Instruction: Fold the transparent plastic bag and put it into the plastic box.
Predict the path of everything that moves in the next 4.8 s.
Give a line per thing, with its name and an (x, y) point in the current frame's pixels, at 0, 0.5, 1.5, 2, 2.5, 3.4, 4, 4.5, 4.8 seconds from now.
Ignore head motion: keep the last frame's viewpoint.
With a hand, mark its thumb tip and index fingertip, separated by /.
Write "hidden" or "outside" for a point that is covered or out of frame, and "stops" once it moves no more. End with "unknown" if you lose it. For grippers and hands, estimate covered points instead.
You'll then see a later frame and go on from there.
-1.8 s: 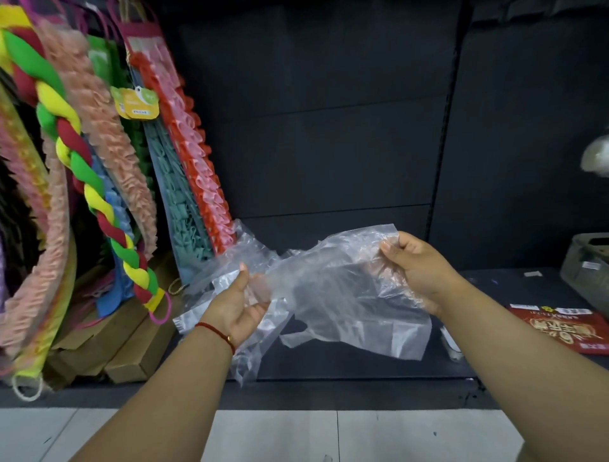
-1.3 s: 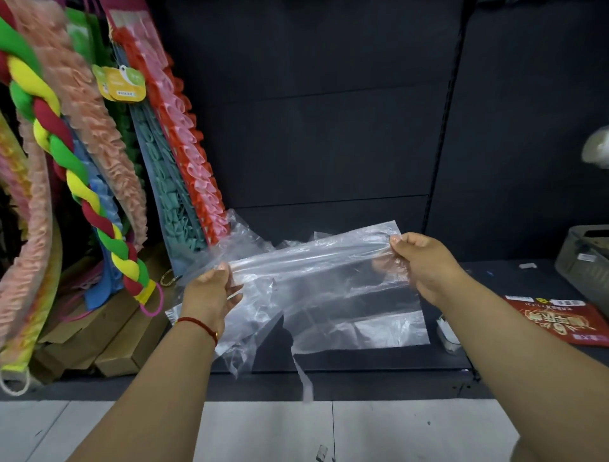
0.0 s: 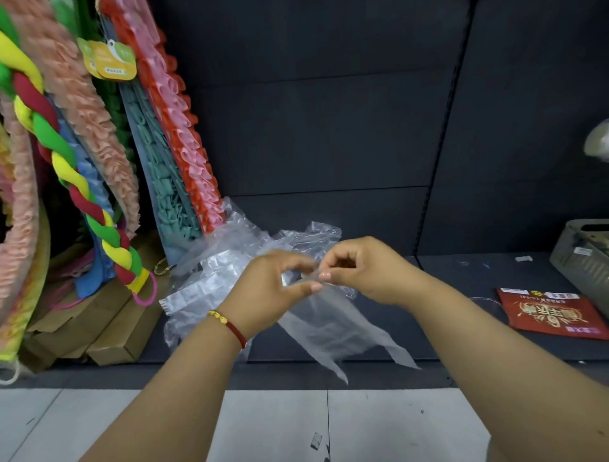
transparent plastic bag: (325, 319) (301, 281) (309, 275) (306, 266) (304, 261) (296, 255) (297, 285) (306, 306) (304, 299)
left hand: (326, 286)/(324, 264) (235, 231)/(241, 252) (256, 265)/(254, 244) (250, 248)/(246, 249) (233, 226)/(233, 233) (248, 267)/(247, 241) (241, 249)/(236, 253) (285, 235)/(273, 224) (281, 237)/(297, 247)
right hand: (318, 273)/(321, 276) (359, 269)/(374, 275) (356, 260)/(353, 238) (360, 244)/(364, 245) (366, 219)/(368, 225) (343, 255)/(341, 235) (336, 299)/(344, 301) (299, 305)/(298, 300) (298, 308)/(301, 299)

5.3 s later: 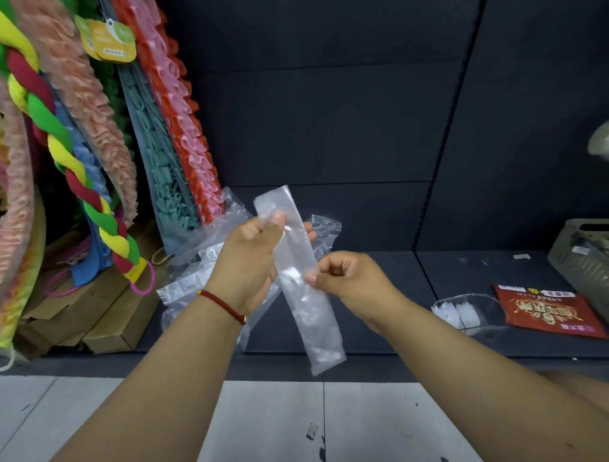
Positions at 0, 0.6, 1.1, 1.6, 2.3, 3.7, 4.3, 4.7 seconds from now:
transparent plastic bag: (301, 281) (320, 307) (338, 290) (321, 284) (330, 258) (329, 249) (302, 243) (320, 226)
left hand: (279, 214)/(296, 222) (308, 256)/(309, 266) (277, 221)/(327, 242) (311, 247)/(322, 237) (323, 258)/(324, 272) (325, 263)/(314, 263) (298, 241)/(296, 247) (312, 245)/(321, 247)
right hand: (304, 275)/(312, 283) (319, 257)/(319, 270) (332, 237)/(327, 252) (325, 247)/(330, 255) (338, 230)/(348, 222) (330, 259)/(330, 221) (321, 284)/(320, 257) (334, 240)/(331, 245)

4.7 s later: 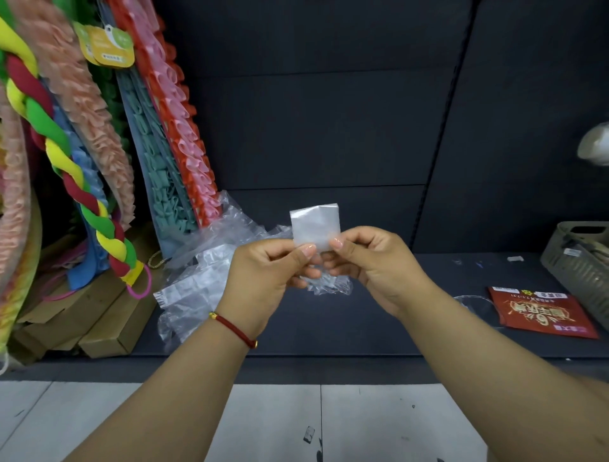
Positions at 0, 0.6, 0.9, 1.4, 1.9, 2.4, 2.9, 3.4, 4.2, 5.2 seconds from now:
transparent plastic bag: (316, 229) (325, 239) (343, 249) (402, 255) (464, 254) (492, 268) (485, 297) (477, 303) (463, 314) (466, 318)
transparent plastic bag: (319, 267) (319, 267) (319, 267) (319, 267) (319, 267) (319, 267) (319, 267) (319, 267) (319, 267) (337, 248)
left hand: (308, 248)/(318, 250) (316, 240)/(322, 245) (344, 248)/(336, 266) (384, 214)/(383, 249) (457, 209)/(444, 237) (455, 258)/(451, 260) (467, 315)/(462, 302) (469, 324)/(466, 315) (466, 332)/(460, 309) (344, 295)/(337, 295)
right hand: (330, 243)/(327, 247) (333, 234)/(339, 243) (348, 221)/(351, 248) (400, 224)/(403, 250) (458, 225)/(457, 240) (502, 268)/(507, 274) (496, 298)/(495, 304) (487, 301)/(486, 308) (470, 323)/(474, 330) (351, 327)/(355, 317)

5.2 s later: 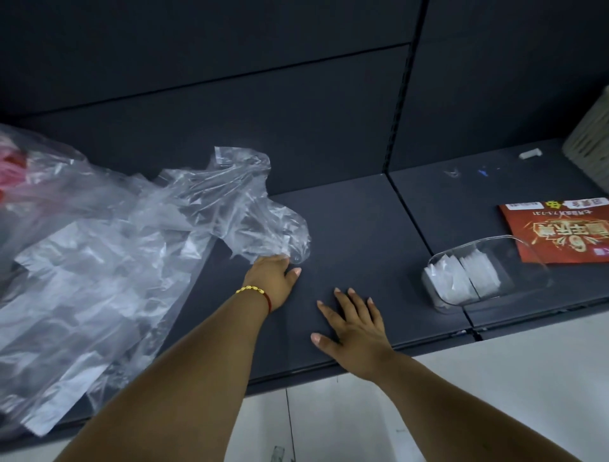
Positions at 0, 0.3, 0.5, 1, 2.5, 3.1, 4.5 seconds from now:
transparent plastic bag: (252, 214) (279, 231) (292, 232) (245, 252) (155, 324) (129, 304) (247, 350)
left hand: (296, 267)/(287, 264) (282, 237)/(278, 264) (232, 212)/(258, 237) unknown
right hand: (309, 334)/(317, 297) (324, 289)/(336, 272) (333, 251)/(338, 240) unknown

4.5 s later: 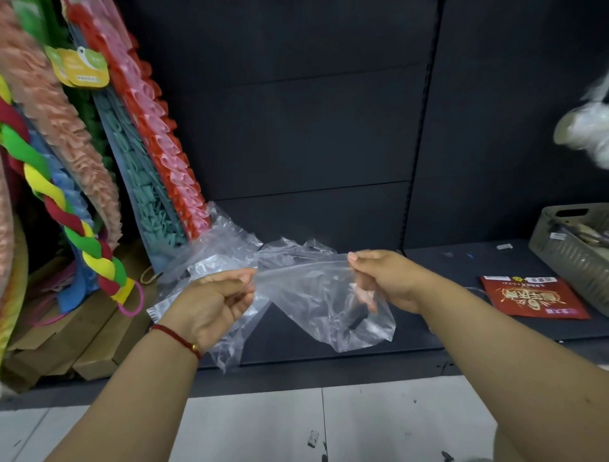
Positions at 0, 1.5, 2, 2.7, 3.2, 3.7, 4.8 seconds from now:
transparent plastic bag: (324, 300) (290, 259) (286, 285) (299, 286) (296, 273) (294, 271) (291, 269)
left hand: (249, 283)/(257, 274) (202, 247)/(209, 261) (197, 230)/(210, 249) (245, 269)/(242, 251) (234, 252)/(235, 260) (221, 237)/(219, 244) (241, 268)/(238, 255)
right hand: (346, 255)/(348, 277) (391, 212)/(380, 230) (326, 270)/(327, 270) (346, 246)/(345, 237) (348, 243)/(351, 251) (350, 230)/(357, 236) (336, 263)/(338, 246)

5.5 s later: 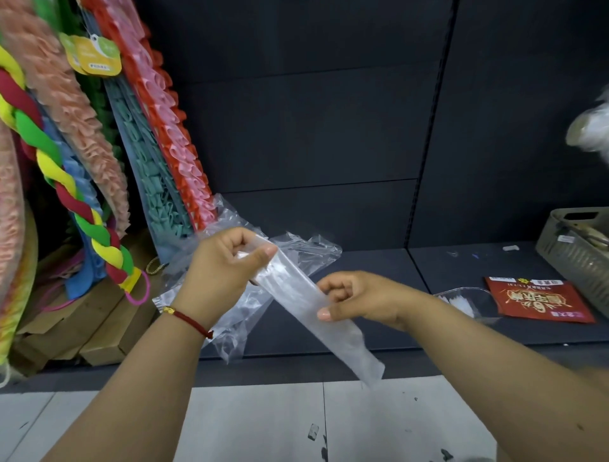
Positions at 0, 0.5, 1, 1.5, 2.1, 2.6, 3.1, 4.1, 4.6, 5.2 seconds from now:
transparent plastic bag: (309, 305) (309, 290) (325, 277) (349, 301) (368, 287) (360, 287) (362, 272) (346, 267) (342, 272) (356, 267)
left hand: (274, 245)/(267, 255) (285, 244)/(295, 254) (303, 239)/(315, 246) (331, 250)/(342, 261) (309, 224)/(356, 245) (348, 260)/(356, 243) (365, 271)/(362, 280) (347, 283)/(345, 294) (337, 264)/(328, 276) (345, 263)/(351, 273)
right hand: (318, 320)/(314, 306) (315, 320)/(313, 308) (326, 275)/(328, 279) (352, 254)/(347, 269) (366, 249)/(369, 258) (357, 251)/(360, 260) (365, 242)/(370, 250) (344, 274)/(339, 276) (340, 278)/(345, 239) (350, 251)/(352, 258)

